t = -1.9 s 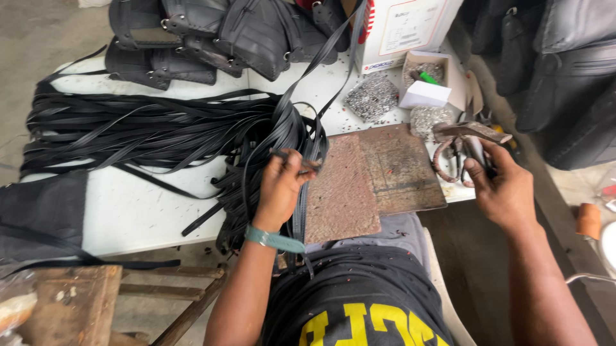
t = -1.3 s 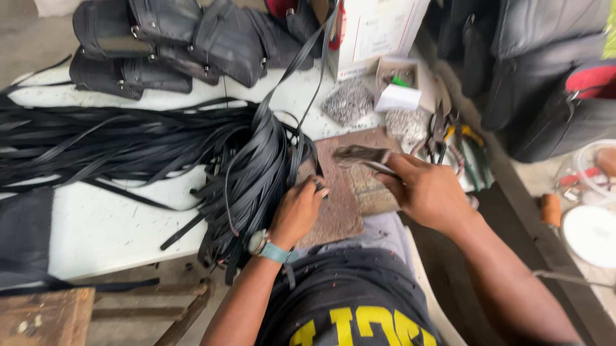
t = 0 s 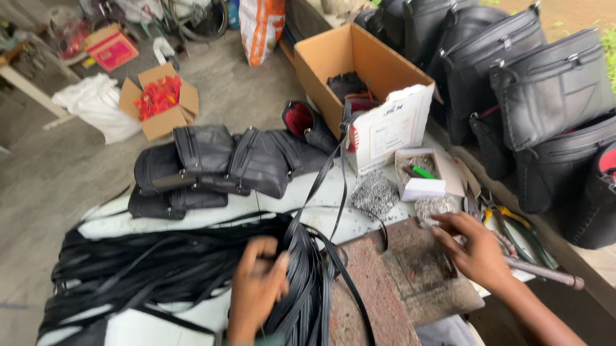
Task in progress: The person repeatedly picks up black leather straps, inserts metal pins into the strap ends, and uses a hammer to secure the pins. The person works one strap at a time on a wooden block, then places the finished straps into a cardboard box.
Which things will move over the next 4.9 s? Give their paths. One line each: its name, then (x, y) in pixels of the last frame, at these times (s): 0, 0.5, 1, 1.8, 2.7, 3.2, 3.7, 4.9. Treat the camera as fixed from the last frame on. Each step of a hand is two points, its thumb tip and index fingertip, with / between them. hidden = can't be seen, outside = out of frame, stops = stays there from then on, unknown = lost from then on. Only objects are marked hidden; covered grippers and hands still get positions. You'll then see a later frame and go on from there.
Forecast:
small metal punch: (263, 264) (256, 238) (304, 289) (214, 330) (343, 311) (433, 152) hidden hidden
bundle of black leather straps: (202, 261) (202, 261) (202, 261) (202, 261) (202, 261) (202, 261) (202, 261) (229, 268)
left hand: (282, 264)/(276, 256) (284, 254)/(280, 259) (316, 301)/(316, 279) (221, 327)/(211, 329) (356, 332)/(338, 332) (327, 303)/(319, 274) outside (269, 324)/(250, 303)
right hand: (436, 235)/(434, 217) (337, 224)/(333, 210) (324, 229)/(315, 212) (340, 226)/(334, 222) (348, 318)/(336, 302) (445, 159)/(456, 155) (439, 177)/(442, 163) (394, 262)/(381, 247)

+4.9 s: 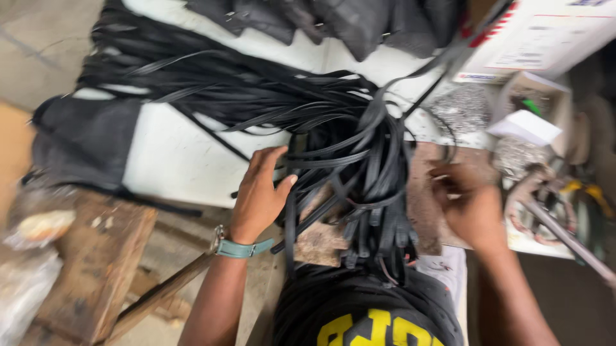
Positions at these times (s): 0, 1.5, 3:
bundle of black leather straps: (284, 106) (282, 98) (255, 111)
left hand: (291, 178)/(282, 151) (232, 166)/(245, 166) (245, 116)/(257, 127)
right hand: (433, 186)/(429, 167) (409, 148)/(399, 126) (261, 132)/(270, 119)

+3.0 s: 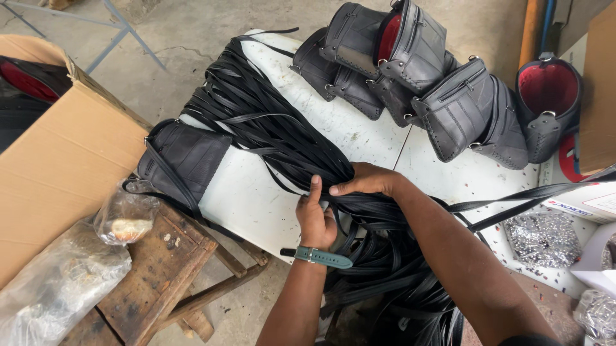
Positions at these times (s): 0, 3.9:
right hand: (325, 195)/(334, 178) outside

